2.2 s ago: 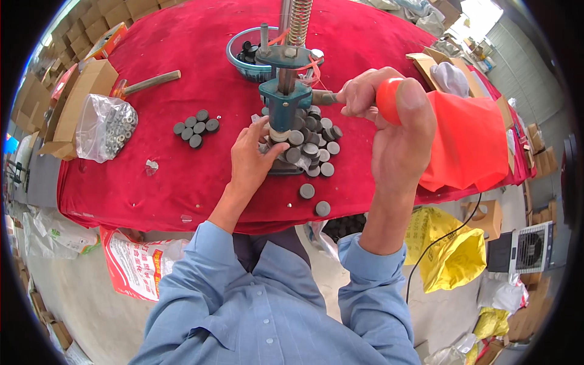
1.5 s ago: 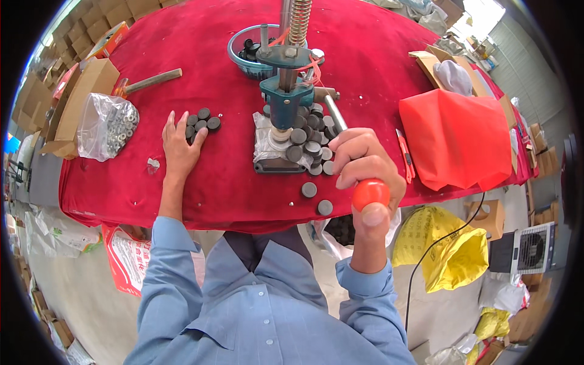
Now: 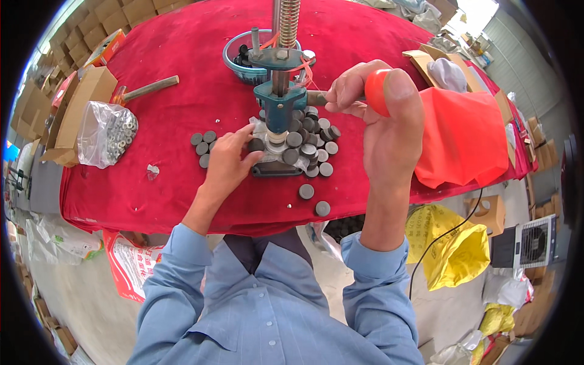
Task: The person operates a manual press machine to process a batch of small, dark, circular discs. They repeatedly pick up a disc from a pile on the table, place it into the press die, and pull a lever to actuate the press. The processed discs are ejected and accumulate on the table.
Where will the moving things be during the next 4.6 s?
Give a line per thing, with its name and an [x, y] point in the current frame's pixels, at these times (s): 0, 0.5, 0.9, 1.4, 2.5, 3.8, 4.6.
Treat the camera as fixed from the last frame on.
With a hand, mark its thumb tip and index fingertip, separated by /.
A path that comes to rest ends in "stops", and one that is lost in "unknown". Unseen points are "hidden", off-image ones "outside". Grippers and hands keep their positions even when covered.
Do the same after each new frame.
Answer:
press lever with red ball knob: [378, 92] [377, 80] [374, 51] [346, 206] [373, 73] [367, 174] [347, 203]
dark round disc: [256, 145] [259, 138] [274, 144] hidden hidden hidden hidden
dark round disc: [211, 129] [211, 129] [211, 129] [238, 144] [272, 145] hidden hidden
dark round disc: [210, 137] [210, 137] [210, 137] [210, 137] [210, 137] [251, 143] hidden
left hand: [257, 156]/[253, 124] [266, 148]/[252, 118] [286, 146]/[267, 115] [240, 146]/[240, 129] [280, 150]/[267, 119] [255, 152]/[241, 121] [210, 167]/[204, 153]
right hand: [397, 77]/[345, 98] [396, 54]/[346, 86] [391, 21]/[347, 59] [342, 233]/[324, 199] [390, 48]/[348, 88] [361, 193]/[339, 169] [341, 228]/[327, 197]

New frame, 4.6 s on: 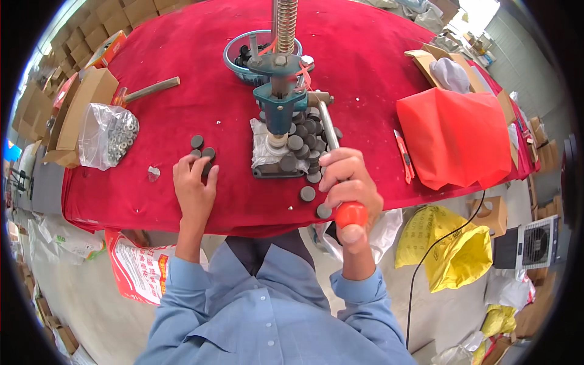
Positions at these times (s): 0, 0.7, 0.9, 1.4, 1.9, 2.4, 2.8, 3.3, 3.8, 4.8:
press lever with red ball knob: [349, 207] [374, 161] [376, 64] [366, 187] [360, 194] [379, 119] [366, 181] [358, 199] [380, 114] [345, 211]
dark round disc: [206, 169] [263, 147] [266, 144] hidden hidden hidden hidden hidden hidden hidden
dark round disc: [208, 154] [208, 154] [208, 154] [208, 154] [208, 154] [266, 143] hidden hidden hidden hidden
dark round disc: [195, 154] [195, 154] [195, 154] [195, 154] [196, 157] [207, 160] [216, 163] [230, 167] [275, 146] hidden
dark round disc: [197, 141] [197, 141] [197, 141] [197, 141] [197, 141] [197, 141] [197, 141] [197, 141] [197, 141] [215, 147]
left hand: [212, 168]/[206, 155] [265, 154]/[254, 128] [272, 152]/[258, 124] [258, 151]/[248, 126] [201, 165]/[196, 152] [272, 152]/[255, 121] [272, 149]/[258, 124] [238, 174]/[230, 156] [284, 153]/[267, 121] [223, 153]/[212, 136]
right hand: [342, 233]/[328, 201] [368, 173]/[343, 156] [395, 37]/[353, 78] [366, 211]/[339, 178] [354, 221]/[334, 189] [387, 116]/[352, 129] [366, 203]/[338, 174] [350, 228]/[332, 194] [389, 106]/[355, 124] [345, 237]/[329, 204]

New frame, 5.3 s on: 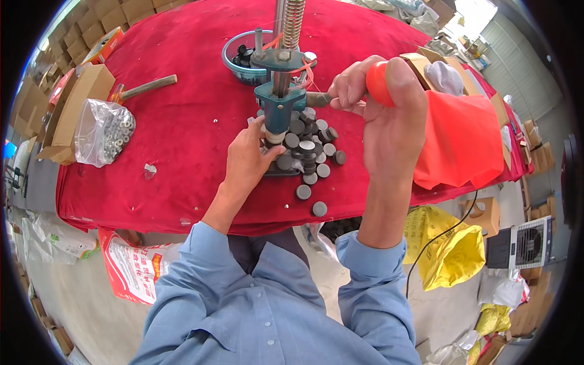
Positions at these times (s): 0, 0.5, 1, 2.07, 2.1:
press lever with red ball knob: [380, 84] [347, 203] [354, 195] [345, 67] [338, 68]
left hand: [281, 150]/[265, 118] [264, 153]/[248, 125] [275, 150]/[262, 118] [302, 209]/[285, 159] [304, 209]/[289, 160]
right hand: [397, 63]/[356, 97] [340, 227]/[327, 199] [351, 218]/[331, 191] [344, 18]/[331, 26] [341, 8]/[332, 13]

